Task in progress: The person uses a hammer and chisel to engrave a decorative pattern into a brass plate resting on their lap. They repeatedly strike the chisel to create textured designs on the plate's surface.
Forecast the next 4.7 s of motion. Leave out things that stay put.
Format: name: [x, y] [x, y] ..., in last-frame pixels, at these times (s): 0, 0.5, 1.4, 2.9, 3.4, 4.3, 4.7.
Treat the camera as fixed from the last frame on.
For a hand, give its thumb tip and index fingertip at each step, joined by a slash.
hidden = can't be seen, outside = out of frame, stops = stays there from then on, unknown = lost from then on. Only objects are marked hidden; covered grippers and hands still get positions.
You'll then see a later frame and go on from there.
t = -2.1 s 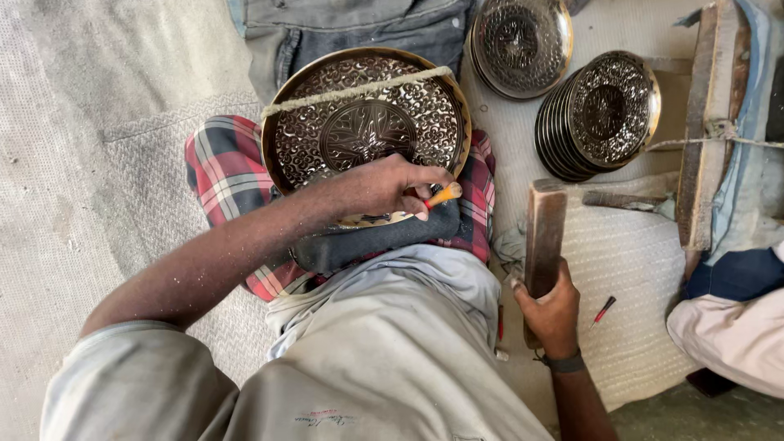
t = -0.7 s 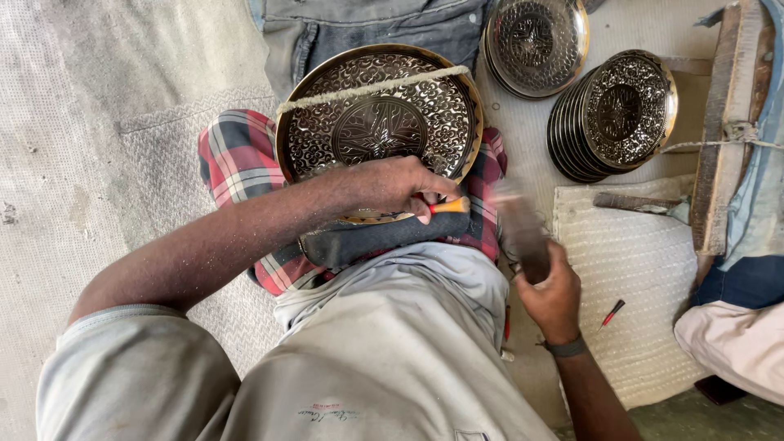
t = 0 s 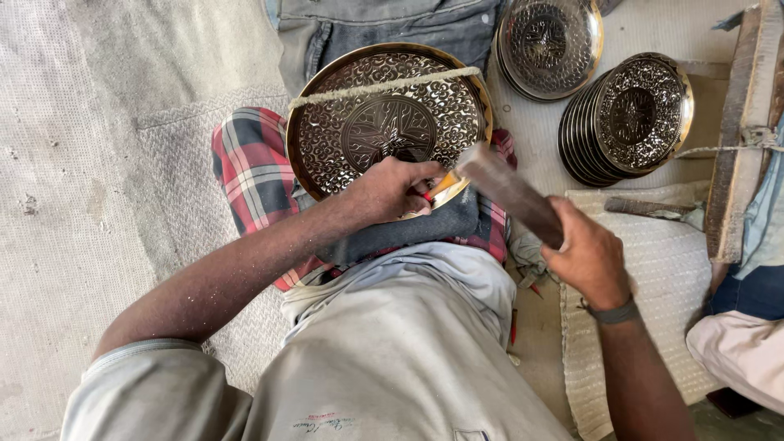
small chisel with orange and red handle: [436, 189] [438, 201] [431, 223] [414, 198] [409, 177] stops
wooden bar mallet: [537, 214] [524, 223] [538, 270] [522, 232] [516, 228] [546, 177] [518, 204]
left hand: [426, 211]/[442, 178] [426, 214]/[456, 190] [414, 231]/[448, 221] [399, 217]/[423, 190] [408, 198]/[408, 159] [407, 199]/[410, 163] [408, 204]/[412, 167]
right hand: [537, 236]/[551, 192] [526, 259]/[540, 221] [505, 284]/[529, 258] [499, 258]/[514, 226] [498, 256]/[523, 218] [517, 208]/[536, 175] [519, 225]/[524, 177]

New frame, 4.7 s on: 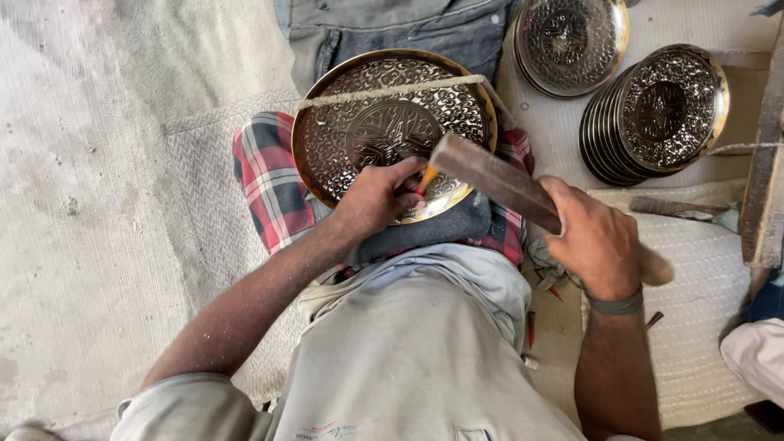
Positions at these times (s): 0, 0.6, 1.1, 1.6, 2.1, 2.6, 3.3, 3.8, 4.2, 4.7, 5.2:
small chisel with orange and red handle: [425, 181] [419, 182] [417, 182] [416, 183] [413, 186] [412, 188] [408, 188] [406, 189] [378, 147] [445, 185] [457, 213]
wooden bar mallet: [539, 206] [542, 195] [526, 202] [516, 209] [508, 214] [501, 219] [549, 210] [544, 220] [508, 141] [550, 118] [536, 246]
left hand: [424, 204]/[428, 166] [419, 205]/[419, 170] [417, 207]/[419, 171] [411, 206]/[419, 172] [406, 208]/[415, 176] [404, 210]/[414, 177] [397, 208]/[411, 174] [394, 208]/[411, 174] [382, 167]/[378, 131] [433, 206]/[453, 168] [445, 222]/[481, 204]
right hand: [540, 227]/[547, 177] [524, 229]/[540, 189] [517, 232]/[534, 195] [513, 240]/[524, 198] [511, 242]/[525, 201] [507, 249]/[519, 211] [506, 247]/[520, 221] [501, 248]/[521, 215] [478, 180]/[513, 145] [499, 167]/[536, 123] [540, 271]/[567, 239]

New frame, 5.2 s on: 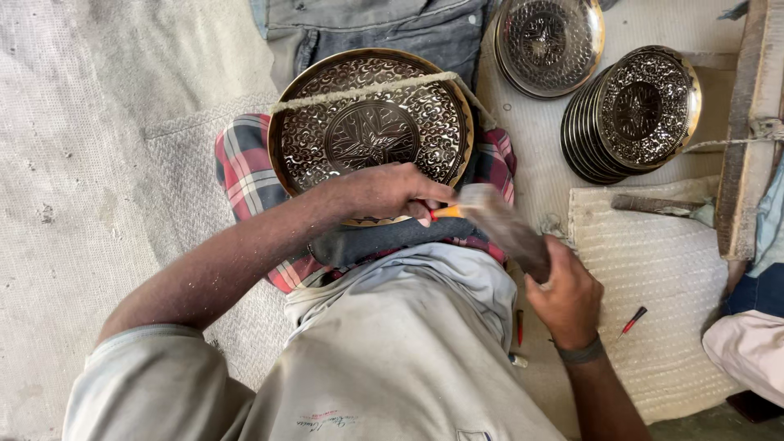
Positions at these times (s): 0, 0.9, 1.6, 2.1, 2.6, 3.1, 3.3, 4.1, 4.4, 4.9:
small chisel with orange and red handle: [442, 213] [433, 216] [423, 192] [427, 215] [425, 228] [421, 226] [420, 224] [414, 208] [411, 203] [388, 162]
wooden bar mallet: [521, 244] [514, 250] [535, 204] [537, 243] [506, 265] [528, 268] [519, 265] [494, 240] [519, 236] [508, 159]
left hand: [430, 222]/[465, 204] [422, 226]/[453, 206] [411, 213]/[428, 178] [415, 228]/[443, 205] [407, 237]/[441, 226] [403, 233]/[437, 222] [406, 230]/[438, 219] [396, 223]/[431, 199] [393, 219]/[423, 192] [387, 189]/[386, 160]
right hand: [526, 269]/[550, 236] [518, 274]/[539, 245] [533, 244]/[538, 202] [510, 263]/[534, 234] [501, 284]/[525, 262] [498, 289]/[519, 263] [496, 291]/[512, 263] [499, 274]/[512, 242] [498, 265]/[510, 232] [471, 204]/[503, 173]

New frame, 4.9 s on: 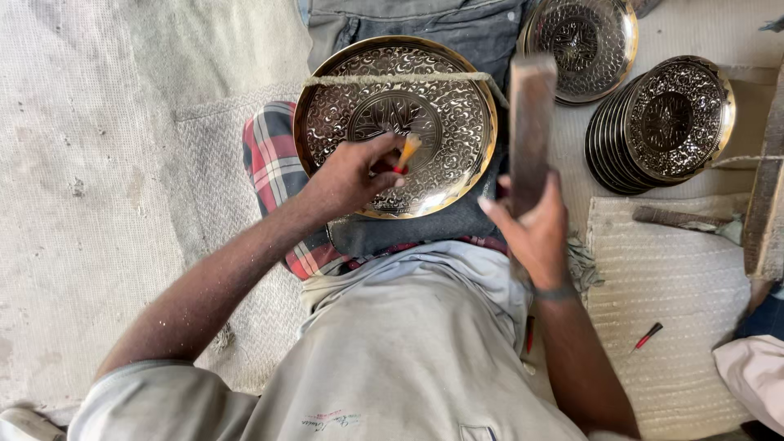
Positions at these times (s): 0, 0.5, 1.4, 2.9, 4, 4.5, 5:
small chisel with orange and red handle: [404, 157] [458, 195] [461, 221] [439, 192] [466, 197] [468, 226] [464, 223]
wooden bar mallet: [528, 159] [546, 129] [570, 271] [546, 216] [559, 182] [535, 265] [562, 271]
left hand: [402, 183]/[402, 155] [447, 212]/[473, 181] [447, 226]/[478, 219] [424, 209]/[448, 183] [455, 214]/[485, 184] [451, 235]/[487, 226] [448, 227]/[483, 220]
right hand: [487, 203]/[522, 173] [502, 179]/[534, 140] [540, 280]/[568, 262] [540, 247]/[558, 208] [539, 206]/[569, 173] [540, 288]/[566, 262] [534, 287]/[562, 263]

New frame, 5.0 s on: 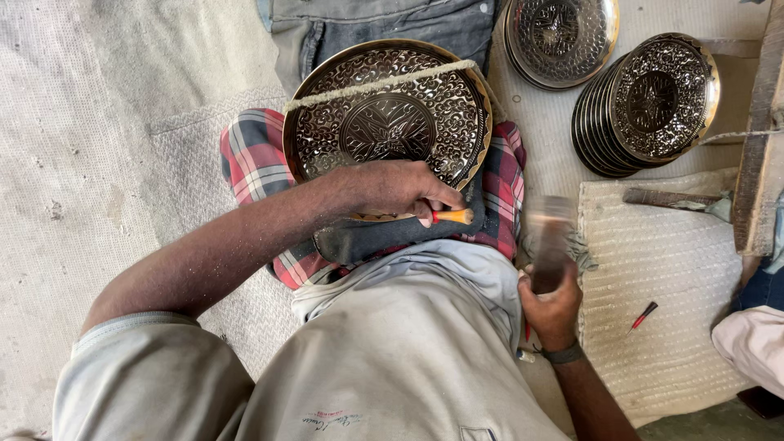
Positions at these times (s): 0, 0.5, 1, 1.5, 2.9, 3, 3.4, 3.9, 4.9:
small chisel with orange and red handle: [447, 216] [440, 211] [435, 197] [421, 188] [420, 160] [417, 157] [420, 163] stops
wooden bar mallet: [549, 257] [519, 242] [550, 221] [520, 207] [553, 163] [545, 132] [564, 168] [559, 172] [530, 165]
left hand: [432, 221]/[465, 211] [424, 219]/[457, 202] [418, 216]/[448, 186] [409, 209]/[427, 180] [428, 182]/[416, 143] [427, 182]/[417, 143] [426, 185]/[416, 148] [425, 189]/[414, 150] [416, 193]/[410, 151]
right hand: [523, 275]/[548, 250] [522, 274]/[542, 240] [517, 256]/[536, 229] [520, 241]/[535, 198] [561, 180]/[546, 134] [539, 173]/[544, 115] [570, 186]/[557, 144] [565, 189]/[550, 147] [544, 199]/[547, 153]

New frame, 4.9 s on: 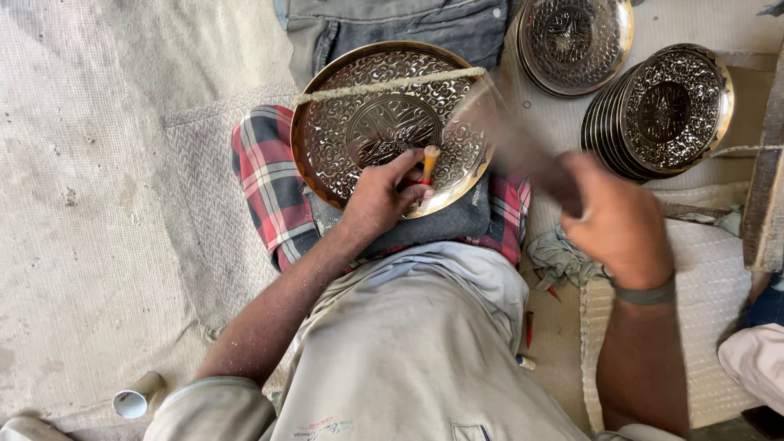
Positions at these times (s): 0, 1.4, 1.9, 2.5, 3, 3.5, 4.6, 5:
small chisel with orange and red handle: [429, 169] [422, 175] [422, 180] [418, 181] [417, 182] [417, 183] [411, 187] [411, 187]
wooden bar mallet: [549, 172] [529, 194] [527, 202] [523, 199] [509, 206] [508, 209] [502, 222] [526, 218]
left hand: [430, 196]/[425, 154] [420, 201]/[423, 161] [422, 203]/[422, 171] [418, 203]/[419, 173] [412, 206]/[418, 173] [411, 207]/[420, 176] [399, 206]/[416, 172] [395, 205]/[413, 175]
right hand: [561, 207]/[568, 160] [542, 226]/[547, 180] [538, 226]/[543, 182] [524, 231]/[534, 182] [523, 238]/[531, 196] [521, 246]/[530, 205] [516, 254]/[525, 212] [509, 246]/[527, 217]

